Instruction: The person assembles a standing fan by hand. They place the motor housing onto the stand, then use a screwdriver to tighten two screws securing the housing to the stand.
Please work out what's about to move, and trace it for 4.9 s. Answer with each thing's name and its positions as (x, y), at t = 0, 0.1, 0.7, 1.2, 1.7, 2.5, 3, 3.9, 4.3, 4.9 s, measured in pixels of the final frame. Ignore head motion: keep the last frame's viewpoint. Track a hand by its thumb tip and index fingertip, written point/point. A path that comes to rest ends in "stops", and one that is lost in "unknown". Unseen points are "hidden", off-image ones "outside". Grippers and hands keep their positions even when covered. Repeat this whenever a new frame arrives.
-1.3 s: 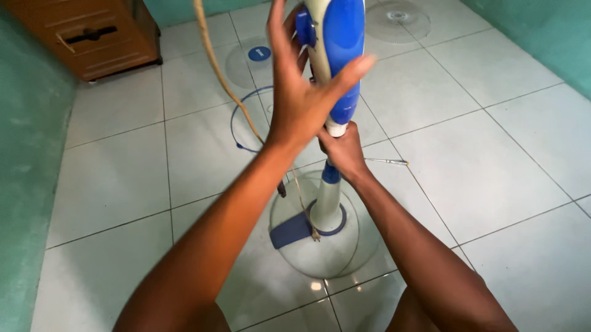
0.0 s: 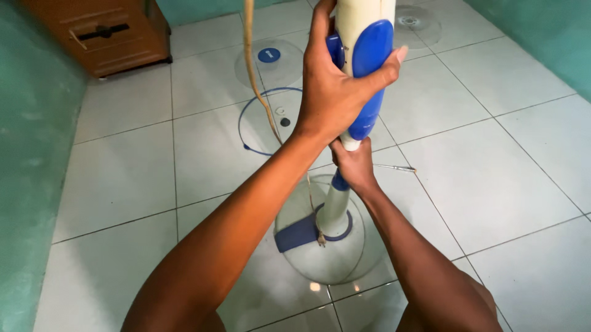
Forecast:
cream and blue fan motor housing: (362, 53) (360, 52) (356, 65) (354, 67) (349, 66) (353, 77) (353, 78) (346, 83) stops
left hand: (398, 62)/outside (398, 60)/(347, 2) (385, 86)/(348, 18) (384, 90)/(338, 18) (381, 91)/(334, 24) (384, 100)/(338, 35) (384, 105)/(342, 38) (379, 111)/(340, 50) stops
right hand: (331, 138)/(333, 144) (328, 137)/(332, 138) (330, 149)/(333, 158) (325, 156)/(332, 146) (328, 151)/(329, 141) (327, 153)/(330, 141) (325, 156)/(329, 140) (324, 157)/(328, 143) (329, 171)/(340, 135) (324, 171)/(326, 170)

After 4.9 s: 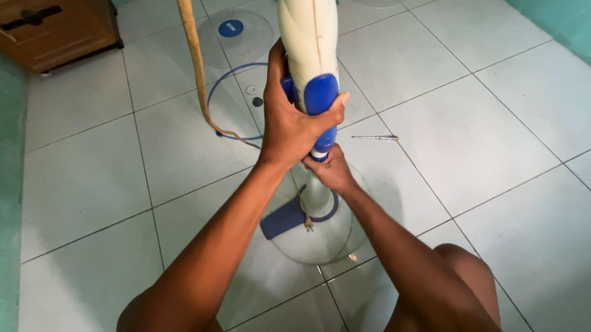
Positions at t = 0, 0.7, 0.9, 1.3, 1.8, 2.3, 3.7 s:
right hand: (304, 158)/(305, 158) (305, 165)/(302, 158) (306, 154)/(310, 154) (307, 167)/(305, 158) (310, 172)/(306, 155) (304, 162)/(309, 154) (304, 169)/(301, 159)

